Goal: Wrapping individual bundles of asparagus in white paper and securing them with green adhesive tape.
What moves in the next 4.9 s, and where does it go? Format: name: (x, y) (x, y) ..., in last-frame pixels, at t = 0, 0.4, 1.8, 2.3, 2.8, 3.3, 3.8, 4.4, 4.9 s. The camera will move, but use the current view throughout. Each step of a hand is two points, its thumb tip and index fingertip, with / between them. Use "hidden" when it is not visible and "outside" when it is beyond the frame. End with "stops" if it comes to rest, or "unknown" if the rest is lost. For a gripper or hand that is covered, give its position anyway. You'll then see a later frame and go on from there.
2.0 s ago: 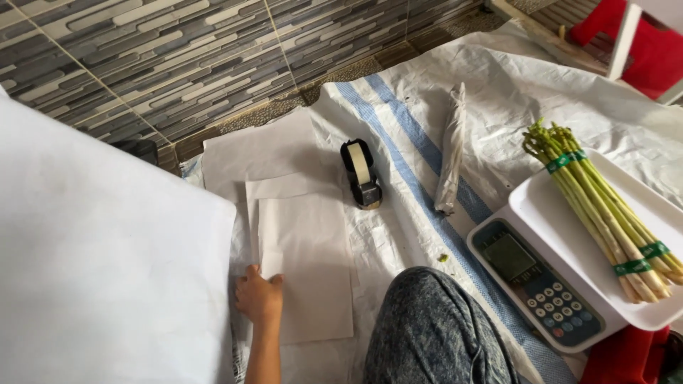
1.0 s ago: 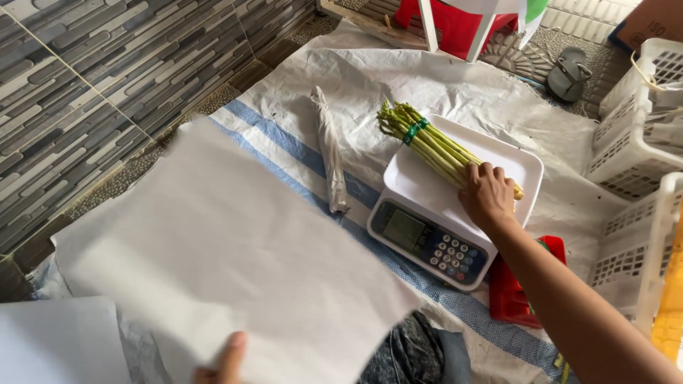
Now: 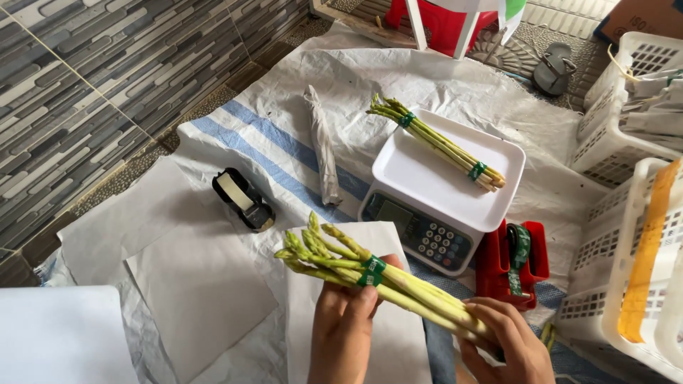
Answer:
white paper sheet: (357, 309) (357, 309) (357, 309) (357, 309) (335, 309) (315, 304) (304, 318) (290, 315) (322, 316)
asparagus bundle with green bands: (397, 286) (400, 300) hidden (432, 316) (433, 301) (322, 305) (319, 313) (308, 313) (308, 324)
left hand: (370, 298)/(369, 255) (377, 287)/(396, 276) outside (337, 311)/(321, 270) (293, 303)/(287, 308) (324, 328)/(335, 335) (279, 325)/(293, 343) (242, 336)/(242, 314) (206, 370)/(194, 330)
right hand: (460, 342)/(469, 308) (459, 354)/(470, 323) outside/(456, 349) (485, 361)/(465, 350) outside/(478, 317) (382, 355)/(359, 298) (375, 349)/(359, 311) (373, 342)/(354, 305) (344, 329)/(327, 302)

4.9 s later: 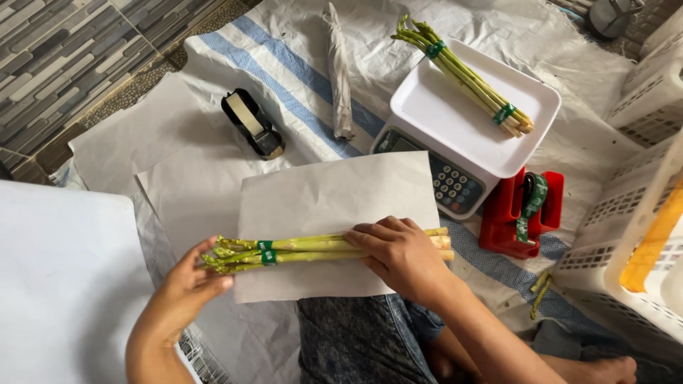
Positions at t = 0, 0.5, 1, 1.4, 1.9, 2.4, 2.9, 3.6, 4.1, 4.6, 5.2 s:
white paper sheet: (339, 224) (339, 224) (373, 218) (376, 223) (372, 224) (371, 220) (378, 240) (378, 240) (378, 251) (380, 241) (375, 240)
asparagus bundle with green bands: (329, 249) (340, 238) (344, 249) (344, 258) (348, 263) (339, 264) (346, 266) (358, 281) (365, 279) (363, 262) (358, 250)
left hand: (227, 285)/(215, 249) (355, 259)/(362, 236) (359, 261)/(379, 228) (362, 270)/(383, 241) (383, 314)/(372, 279) (368, 280)/(373, 268) (384, 292)/(386, 298) (253, 223)/(250, 209) (276, 266)/(281, 250) (284, 250)/(285, 242) (274, 261)/(267, 255)
right hand: (364, 260)/(348, 232) (424, 238)/(409, 207) (443, 282)/(433, 283) (451, 287)/(441, 292) (459, 282)/(439, 293) (440, 266)/(438, 237) (415, 287)/(399, 254) (420, 305)/(407, 268) (426, 301)/(413, 267) (424, 290)/(417, 258) (417, 282)/(408, 249)

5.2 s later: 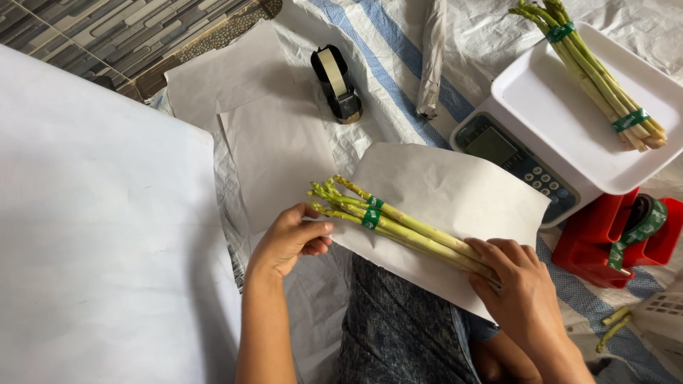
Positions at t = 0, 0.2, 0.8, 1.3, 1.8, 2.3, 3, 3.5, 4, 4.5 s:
white paper sheet: (438, 226) (447, 223) (433, 230) (417, 228) (433, 229) (433, 229) (477, 237) (471, 228) (465, 223) (457, 234)
asparagus bundle with green bands: (414, 233) (411, 236) (435, 214) (416, 238) (386, 236) (352, 267) (357, 275) (382, 232) (398, 221) (420, 250)
left hand: (328, 226)/(321, 219) (322, 226)/(316, 218) (361, 209)/(353, 210) (351, 223)/(350, 211) (331, 197)/(347, 180) (390, 130)/(405, 97) (486, 192)/(501, 183) (453, 180)/(461, 172) (399, 178)/(427, 147) (333, 160)/(354, 163)
right hand: (473, 279)/(470, 242) (477, 280)/(469, 243) (483, 279)/(488, 242) (480, 286)/(477, 249) (457, 308)/(440, 263) (435, 334)/(418, 298) (446, 338)/(423, 302) (450, 312)/(437, 275) (455, 298)/(447, 265) (494, 286)/(481, 252)

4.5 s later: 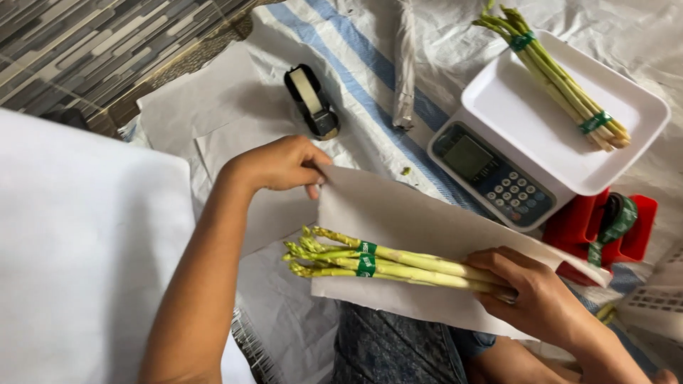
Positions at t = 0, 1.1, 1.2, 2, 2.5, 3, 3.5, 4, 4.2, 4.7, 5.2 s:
white paper sheet: (443, 251) (443, 240) (447, 239) (442, 235) (443, 240) (443, 237) (436, 232) (455, 230) (449, 224) (431, 236) (437, 234)
asparagus bundle with green bands: (408, 267) (399, 271) (400, 270) (400, 259) (402, 260) (399, 263) (395, 257) (413, 253) (410, 246) (410, 255) (408, 255)
left hand: (313, 183)/(335, 184) (426, 331)/(433, 321) (422, 326)/(432, 313) (409, 307)/(435, 296) (420, 301)/(423, 295) (458, 302)/(449, 310) (461, 285)/(450, 294) (373, 254)/(376, 255) (374, 247)/(370, 246) (365, 249)/(351, 247) (435, 280)/(450, 259)
right hand: (484, 301)/(468, 267) (472, 308)/(456, 272) (471, 309)/(455, 270) (470, 306)/(452, 266) (468, 307)/(453, 270) (469, 306)/(449, 269) (482, 315)/(488, 305) (494, 305)/(504, 303) (507, 311)/(510, 300) (541, 310)/(544, 306) (553, 285)/(545, 287)

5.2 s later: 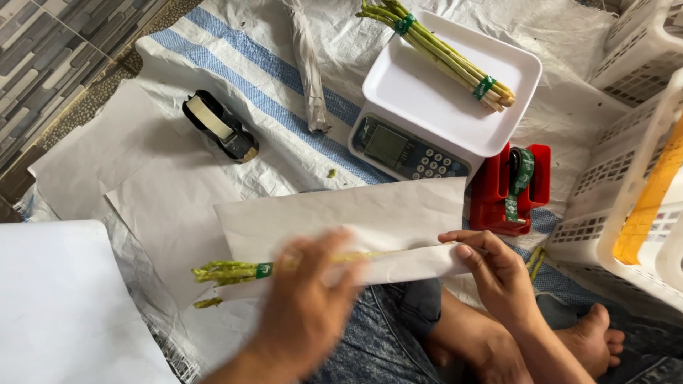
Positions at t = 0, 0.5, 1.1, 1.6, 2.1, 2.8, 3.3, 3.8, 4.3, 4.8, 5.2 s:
white paper sheet: (347, 237) (346, 243) (336, 249) (313, 282) (318, 281) (312, 275) (301, 252) (329, 215) (466, 272) (482, 278) (488, 280)
asparagus bundle with green bands: (326, 265) (332, 264) (318, 258) (299, 288) (305, 287) (298, 280) (286, 251) (321, 207) (470, 258) (487, 265) (492, 266)
left hand: (351, 283)/(359, 259) (381, 280)/(397, 255) (373, 267)/(381, 255) (358, 290)/(354, 277) (341, 290)/(348, 271) (363, 293)/(356, 270) (320, 278)/(321, 279) (354, 247)/(338, 226) (452, 325)/(458, 288) (475, 335)/(471, 293) (471, 327)/(469, 296)
right hand: (461, 252)/(456, 256) (466, 233)/(450, 241) (401, 293)/(395, 251) (380, 307)/(367, 263) (370, 304)/(354, 254) (373, 288)/(363, 259) (374, 277)/(357, 245) (376, 317)/(365, 278) (502, 247)/(447, 211) (549, 217)/(519, 186) (556, 212)/(561, 216)

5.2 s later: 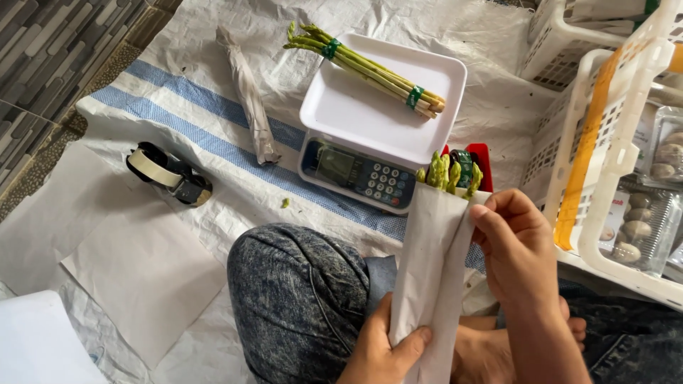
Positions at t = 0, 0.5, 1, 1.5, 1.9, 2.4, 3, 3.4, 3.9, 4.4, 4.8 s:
white paper sheet: (430, 286) (423, 286) (461, 285) (494, 254) (498, 254) (501, 245) (511, 260) (498, 254) (479, 279) (491, 253) (497, 213)
asparagus bundle with green bands: (432, 272) (426, 272) (468, 272) (516, 244) (519, 247) (521, 240) (531, 253) (515, 240) (492, 266) (501, 241) (503, 203)
left hand: (422, 335)/(420, 304) (423, 338)/(431, 326) (446, 327)/(444, 295) (409, 338)/(412, 318) (373, 317)/(369, 323) (433, 299)/(416, 301) (446, 292)/(446, 261) (434, 324)/(442, 302) (419, 345)/(414, 309) (443, 339)/(430, 301) (449, 333)/(476, 303)
right hand: (478, 212)/(482, 216) (466, 226)/(437, 199) (476, 212)/(469, 197) (567, 191)/(570, 178) (612, 190)/(609, 178) (609, 195)/(616, 185) (610, 208)/(611, 191) (525, 210)/(520, 178) (539, 197)/(540, 175) (487, 231)/(473, 197) (476, 197)/(473, 182)

